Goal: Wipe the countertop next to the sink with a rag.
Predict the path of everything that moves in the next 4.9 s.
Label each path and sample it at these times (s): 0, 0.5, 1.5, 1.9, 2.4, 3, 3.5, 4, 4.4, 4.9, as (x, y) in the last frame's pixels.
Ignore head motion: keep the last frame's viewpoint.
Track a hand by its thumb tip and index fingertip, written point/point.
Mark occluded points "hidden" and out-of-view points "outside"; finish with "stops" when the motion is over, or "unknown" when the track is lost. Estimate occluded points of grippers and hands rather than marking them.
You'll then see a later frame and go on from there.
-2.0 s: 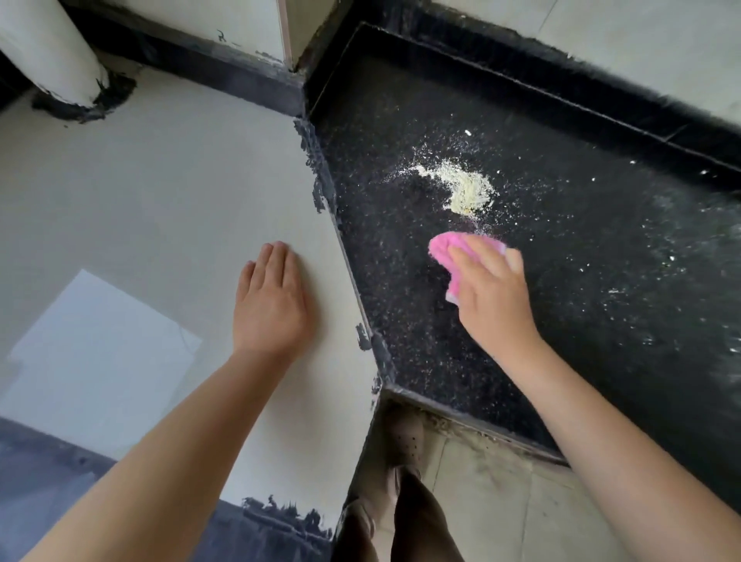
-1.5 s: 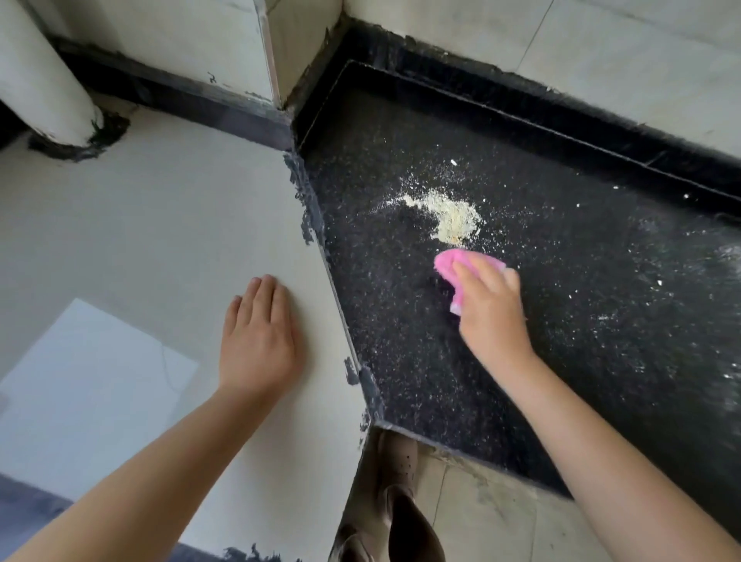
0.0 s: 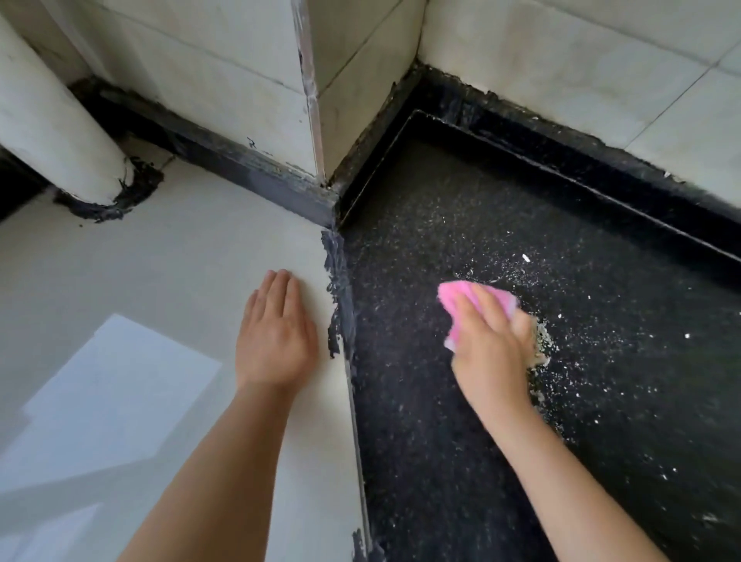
pink rag: (472, 307) (392, 256) (444, 189) (407, 248) (383, 253) (414, 280) (396, 217) (507, 193) (499, 230) (506, 252)
left hand: (298, 309)/(285, 289) (299, 298)/(282, 280) (302, 302)/(284, 284) (301, 302)/(282, 284) (301, 302)/(282, 283) (301, 302)/(282, 284) (300, 302)/(280, 283) (301, 303)/(279, 285) (300, 303)/(278, 288) (365, 289)/(343, 273)
right hand: (464, 337)/(444, 291) (388, 279)/(373, 233) (443, 196)/(428, 178) (416, 258)/(382, 270) (398, 263)/(367, 278) (413, 315)/(397, 277) (377, 227)/(375, 197) (515, 209)/(495, 179) (516, 237)/(475, 232) (523, 265)/(493, 260)

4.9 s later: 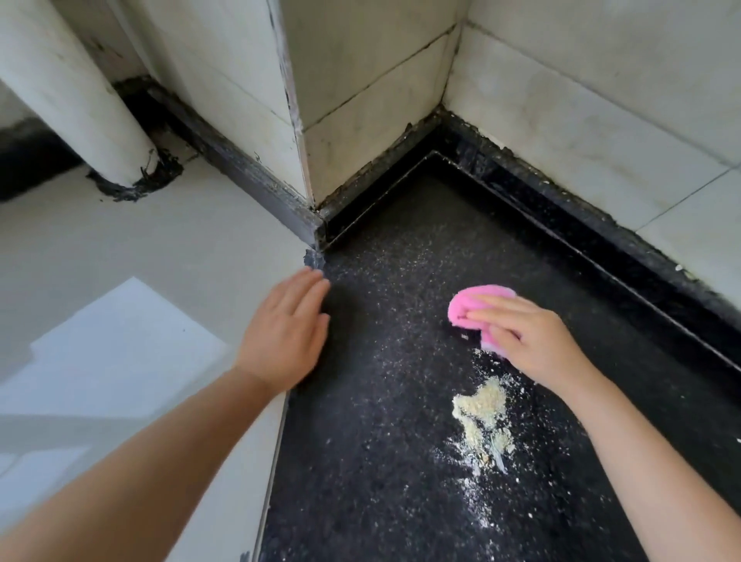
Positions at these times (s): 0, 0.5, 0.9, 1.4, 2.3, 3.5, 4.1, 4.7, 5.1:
pink rag: (480, 311) (454, 275) (425, 205) (511, 239) (568, 330) (635, 421) (572, 452) (401, 475) (467, 540)
left hand: (324, 316)/(314, 295) (369, 314)/(365, 270) (366, 316)/(358, 286) (359, 323)/(350, 300) (357, 316)/(352, 288) (365, 311)/(360, 281) (365, 310)/(360, 278) (324, 377)/(335, 354) (346, 494)/(349, 442)
right hand: (494, 328)/(466, 316) (465, 294)/(434, 292) (431, 225)/(405, 220) (521, 256)/(489, 246) (562, 347)/(543, 320) (610, 434)/(639, 400) (556, 480)/(557, 422) (353, 522)/(376, 461) outside/(448, 512)

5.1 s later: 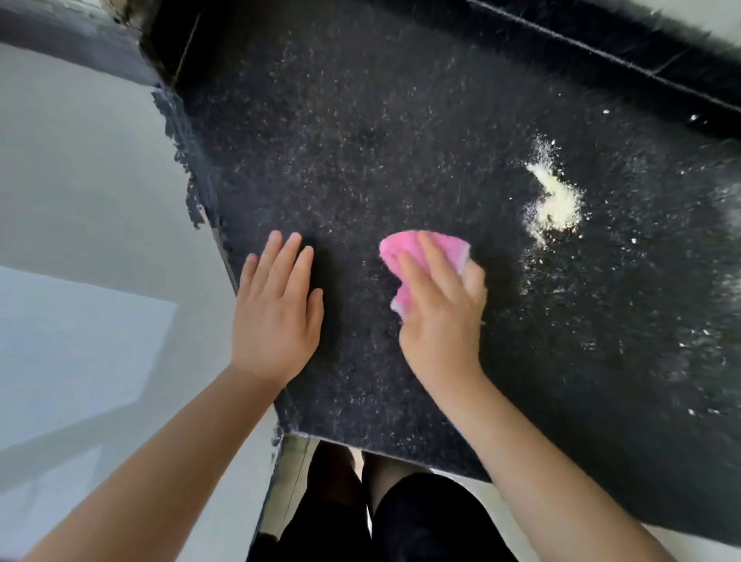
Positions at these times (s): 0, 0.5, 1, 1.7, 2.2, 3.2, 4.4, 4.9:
pink rag: (421, 262) (543, 233) (544, 268) (567, 303) (561, 347) (474, 239) (565, 190) (602, 211)
left hand: (314, 286)/(301, 254) (331, 294)/(313, 264) (329, 295)/(315, 259) (346, 388)/(332, 359) (389, 404)/(365, 361) (290, 279)/(273, 227) (457, 184)/(443, 144) (458, 184)/(443, 145)
right hand: (415, 295)/(401, 256) (547, 253)/(525, 225) (540, 286)/(523, 248) (570, 332)/(548, 288) (560, 374)/(530, 338) (461, 267)/(457, 229) (553, 204)/(535, 186) (588, 225)/(574, 205)

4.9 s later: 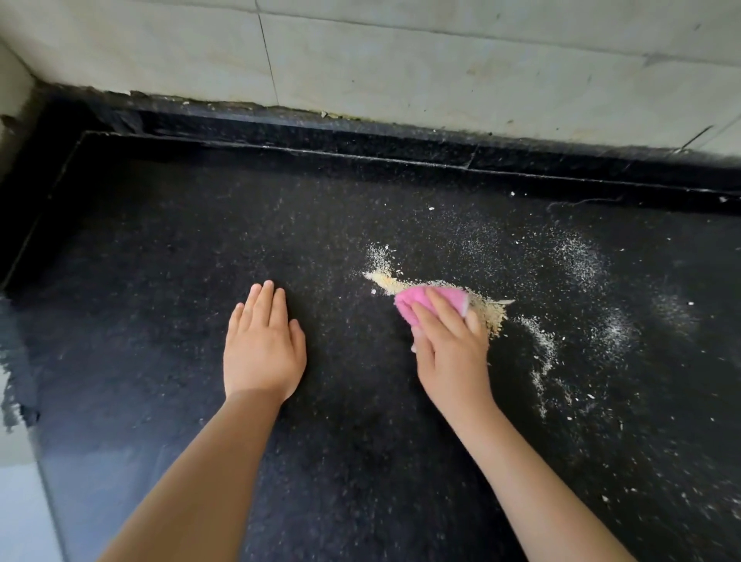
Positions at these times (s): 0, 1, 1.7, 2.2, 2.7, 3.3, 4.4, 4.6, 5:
pink rag: (431, 305) (423, 309) (407, 247) (229, 282) (181, 333) (199, 204) (302, 163) (384, 195) (367, 196)
left hand: (290, 312)/(272, 277) (282, 306)/(271, 269) (160, 301)/(151, 274) (112, 342)/(108, 314) (111, 330)/(103, 297) (118, 257)/(98, 226) (126, 268)/(118, 253) (172, 270)/(160, 244) (307, 208)/(295, 180)
right hand: (419, 323)/(409, 302) (418, 324)/(400, 304) (397, 273)/(392, 232) (228, 312)/(208, 272) (173, 392)/(159, 345) (189, 228)/(177, 196) (293, 184)/(282, 154) (373, 206)/(368, 182) (366, 205)/(342, 196)

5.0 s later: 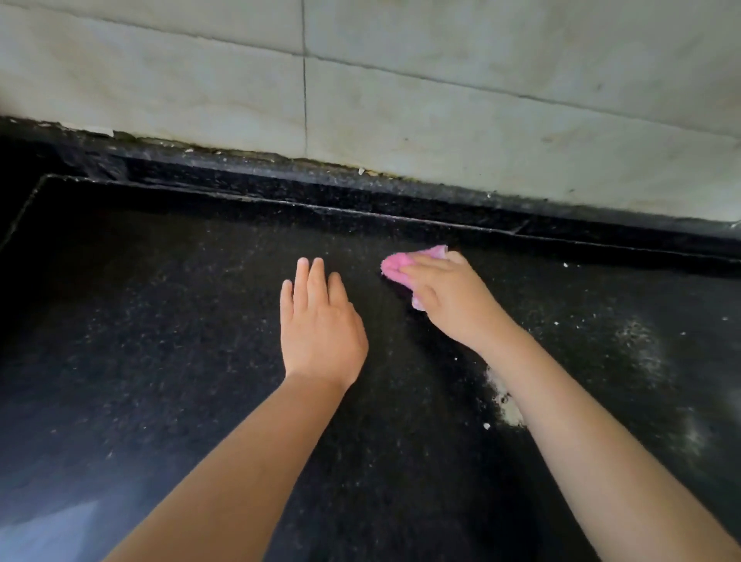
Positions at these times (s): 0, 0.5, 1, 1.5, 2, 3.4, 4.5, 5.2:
pink rag: (413, 269) (474, 257) (448, 240) (439, 290) (546, 266) (547, 282) (497, 339) (582, 338)
left hand: (347, 290)/(329, 250) (382, 280)/(357, 245) (380, 280)/(355, 245) (378, 279)/(355, 246) (381, 280)/(356, 248) (385, 278)/(360, 247) (341, 368)/(327, 369) (422, 356)/(415, 309)
right hand: (413, 281)/(381, 266) (474, 271)/(453, 259) (451, 256)/(429, 247) (444, 302)/(426, 322) (534, 279)/(515, 258) (536, 293)/(516, 273) (487, 366)/(472, 317) (577, 352)/(561, 313)

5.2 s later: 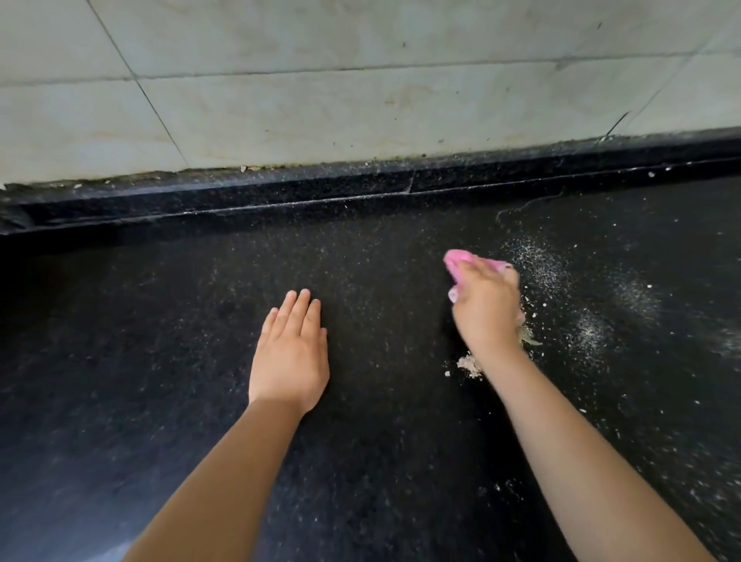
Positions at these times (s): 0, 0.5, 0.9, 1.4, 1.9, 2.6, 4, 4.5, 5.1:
pink rag: (472, 270) (458, 336) (393, 391) (392, 350) (495, 398) (468, 523) (597, 504) outside outside
left hand: (320, 317)/(312, 280) (319, 320)/(310, 286) (322, 321)/(311, 285) (303, 328)/(299, 306) (341, 469)/(324, 448) (342, 529)/(310, 494) outside outside outside
right hand: (471, 284)/(452, 253) (457, 364)/(438, 329) (376, 437)/(368, 389) (384, 390)/(373, 350) (494, 424)/(470, 396) outside/(450, 545) (608, 534)/(561, 491) outside outside

